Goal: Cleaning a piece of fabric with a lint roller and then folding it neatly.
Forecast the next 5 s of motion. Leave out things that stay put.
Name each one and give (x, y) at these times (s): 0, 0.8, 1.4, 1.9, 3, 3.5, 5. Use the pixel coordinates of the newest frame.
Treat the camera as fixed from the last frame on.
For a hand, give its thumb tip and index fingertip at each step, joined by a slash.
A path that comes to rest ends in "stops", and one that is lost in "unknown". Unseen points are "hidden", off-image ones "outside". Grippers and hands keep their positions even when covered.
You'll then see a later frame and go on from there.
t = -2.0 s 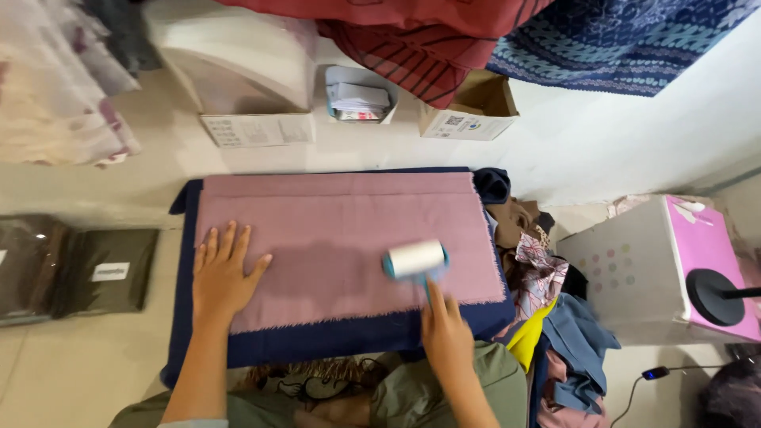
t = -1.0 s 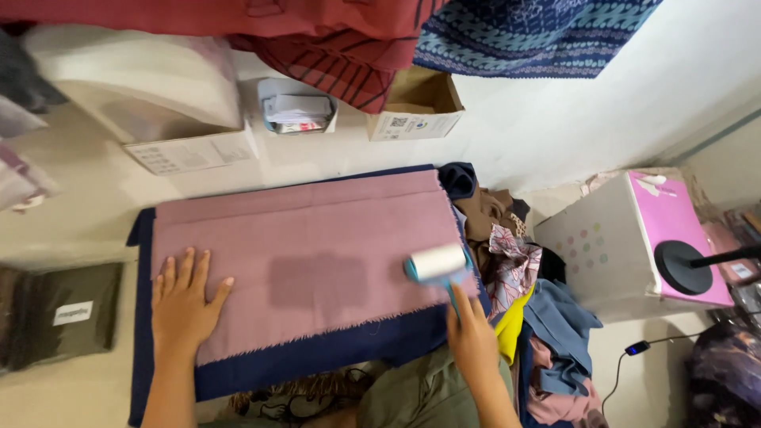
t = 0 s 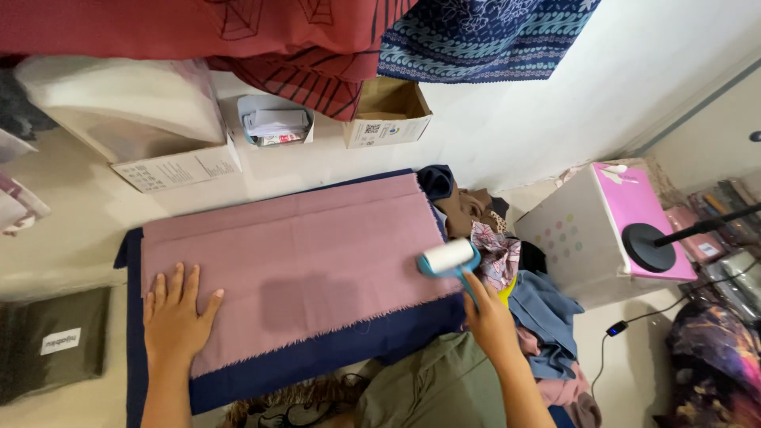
teal lint roller: (453, 265) (236, 325) (455, 264) (441, 144) (396, 124) stops
dusty pink fabric: (297, 269) (297, 269) (297, 269) (297, 269) (300, 262) (298, 257) (301, 287)
left hand: (219, 294)/(194, 266) (197, 319)/(189, 291) (201, 317)/(190, 291) (200, 318)/(186, 286) (160, 351)/(165, 354) (159, 312)/(155, 321) (132, 341)/(134, 335)
right hand: (466, 297)/(466, 272) (265, 316)/(247, 316) (480, 260)/(463, 256) (473, 176)/(464, 143) (434, 303)/(422, 287) (435, 281)/(432, 274) (448, 258)/(446, 259)

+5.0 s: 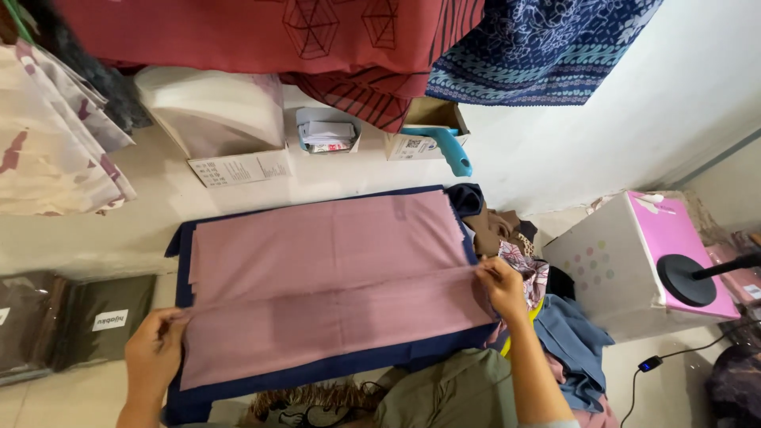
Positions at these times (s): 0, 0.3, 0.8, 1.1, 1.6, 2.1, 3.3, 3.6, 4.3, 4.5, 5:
left hand: (183, 320)/(185, 315) (168, 346)/(173, 344) (199, 279)/(192, 281) (203, 283)/(195, 285) (165, 341)/(171, 338) (191, 287)/(181, 287) (208, 243)/(201, 242) (205, 244)/(203, 248) (205, 243)/(198, 241) (201, 244)/(195, 244) (189, 247)/(184, 245)
right hand: (479, 271)/(477, 272) (496, 295)/(493, 295) (454, 244)/(454, 231) (455, 245)/(454, 242) (486, 285)/(487, 284) (457, 251)/(455, 243) (442, 207)/(444, 202) (447, 206)/(449, 206) (452, 207)/(453, 204) (451, 209)/(453, 207) (449, 207)/(448, 197)

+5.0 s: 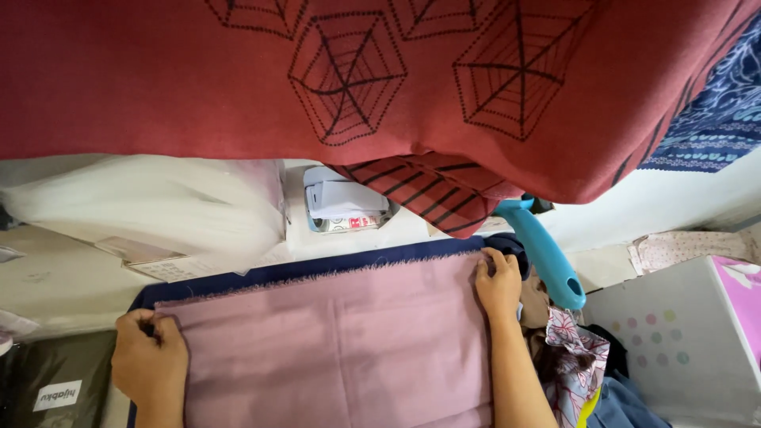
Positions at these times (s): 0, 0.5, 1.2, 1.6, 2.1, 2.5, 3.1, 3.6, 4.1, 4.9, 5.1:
dusty pink fabric: (339, 363) (339, 353) (347, 376) outside hidden hidden hidden outside (349, 427) (349, 391) (348, 394)
left hand: (157, 324)/(151, 319) (153, 323)/(145, 320) (162, 310)/(160, 300) (78, 421)/(90, 407) outside unknown
right hand: (484, 262)/(483, 250) (495, 264)/(490, 258) (495, 257)/(484, 252) (571, 313)/(567, 305) outside outside unknown

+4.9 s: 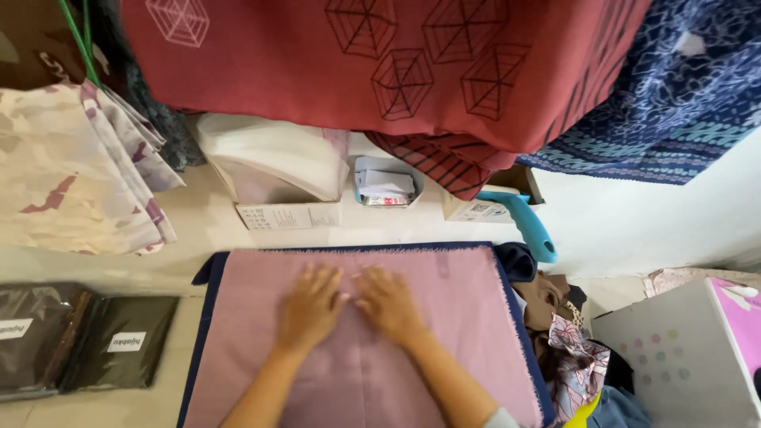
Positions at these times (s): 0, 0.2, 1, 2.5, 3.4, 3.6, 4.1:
teal lint roller: (518, 210) (518, 210) (518, 210) (540, 240) (238, 274) (266, 337) (319, 324)
dusty pink fabric: (363, 342) (360, 350) (359, 384) stops
left hand: (344, 296)/(341, 271) (258, 288)/(250, 266) (244, 355)/(233, 325) (227, 398)/(210, 370) (220, 395)/(213, 366) stops
right hand: (357, 301)/(353, 279) (455, 274)/(462, 253) (476, 329)/(493, 305) (541, 295)/(570, 263) (245, 301)/(249, 271) (282, 374)/(281, 341) (334, 366)/(335, 331)

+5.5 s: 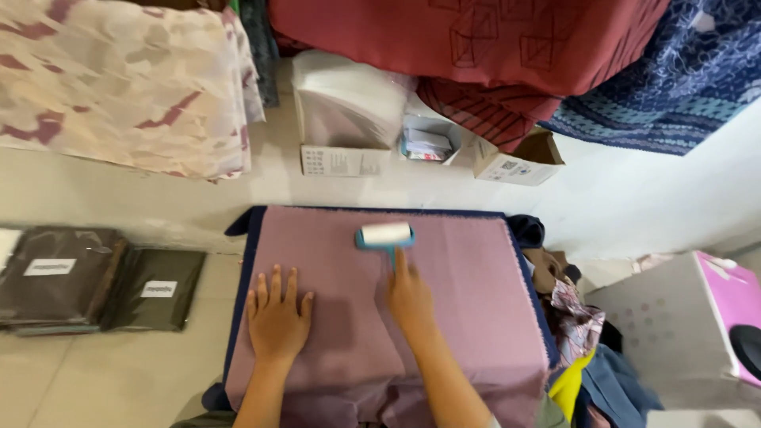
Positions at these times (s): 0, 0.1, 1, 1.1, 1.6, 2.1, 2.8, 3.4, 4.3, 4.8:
teal lint roller: (388, 243) (402, 285) (425, 245) (437, 284) (467, 282) (471, 292) (482, 230) (533, 364) (537, 222) (532, 168)
left hand: (310, 296)/(293, 269) (311, 297)/(294, 271) (305, 300)/(287, 273) (306, 298)/(289, 271) (307, 299)/(290, 273) (304, 300)/(286, 275) (303, 300)/(284, 274) (303, 301)/(286, 272) (294, 298)/(275, 276) (301, 300)/(284, 274)
right hand: (393, 276)/(398, 248) (409, 331)/(413, 298) (433, 275)/(436, 248) (444, 325)/(451, 296) (472, 316)/(480, 294) (481, 332)/(489, 304) (489, 250)/(492, 232) (545, 410)/(555, 381) (571, 249)/(559, 226) (550, 186)/(557, 162)

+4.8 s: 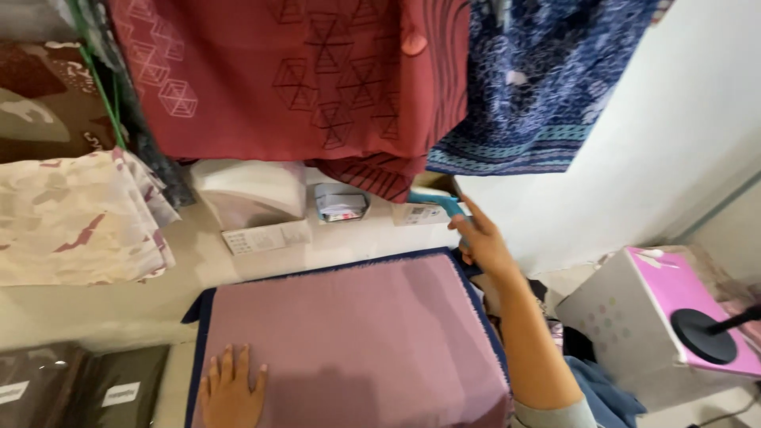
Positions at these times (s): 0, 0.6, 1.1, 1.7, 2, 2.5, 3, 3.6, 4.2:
dusty pink fabric: (351, 354) (350, 363) (349, 361) (353, 397) (365, 417) (365, 421) (362, 422) (362, 408) outside
left hand: (264, 369)/(244, 345) (220, 304)/(208, 293) (221, 303)/(217, 301) (189, 357)/(186, 348) outside outside outside (217, 389)/(214, 382) outside
right hand: (456, 217)/(462, 194) (444, 266)/(448, 249) (449, 271)/(450, 267) (493, 298)/(496, 291) (528, 366)/(525, 365) (521, 410)/(515, 411) (526, 395)/(509, 389) (469, 332)/(470, 326) (582, 382)/(578, 384)

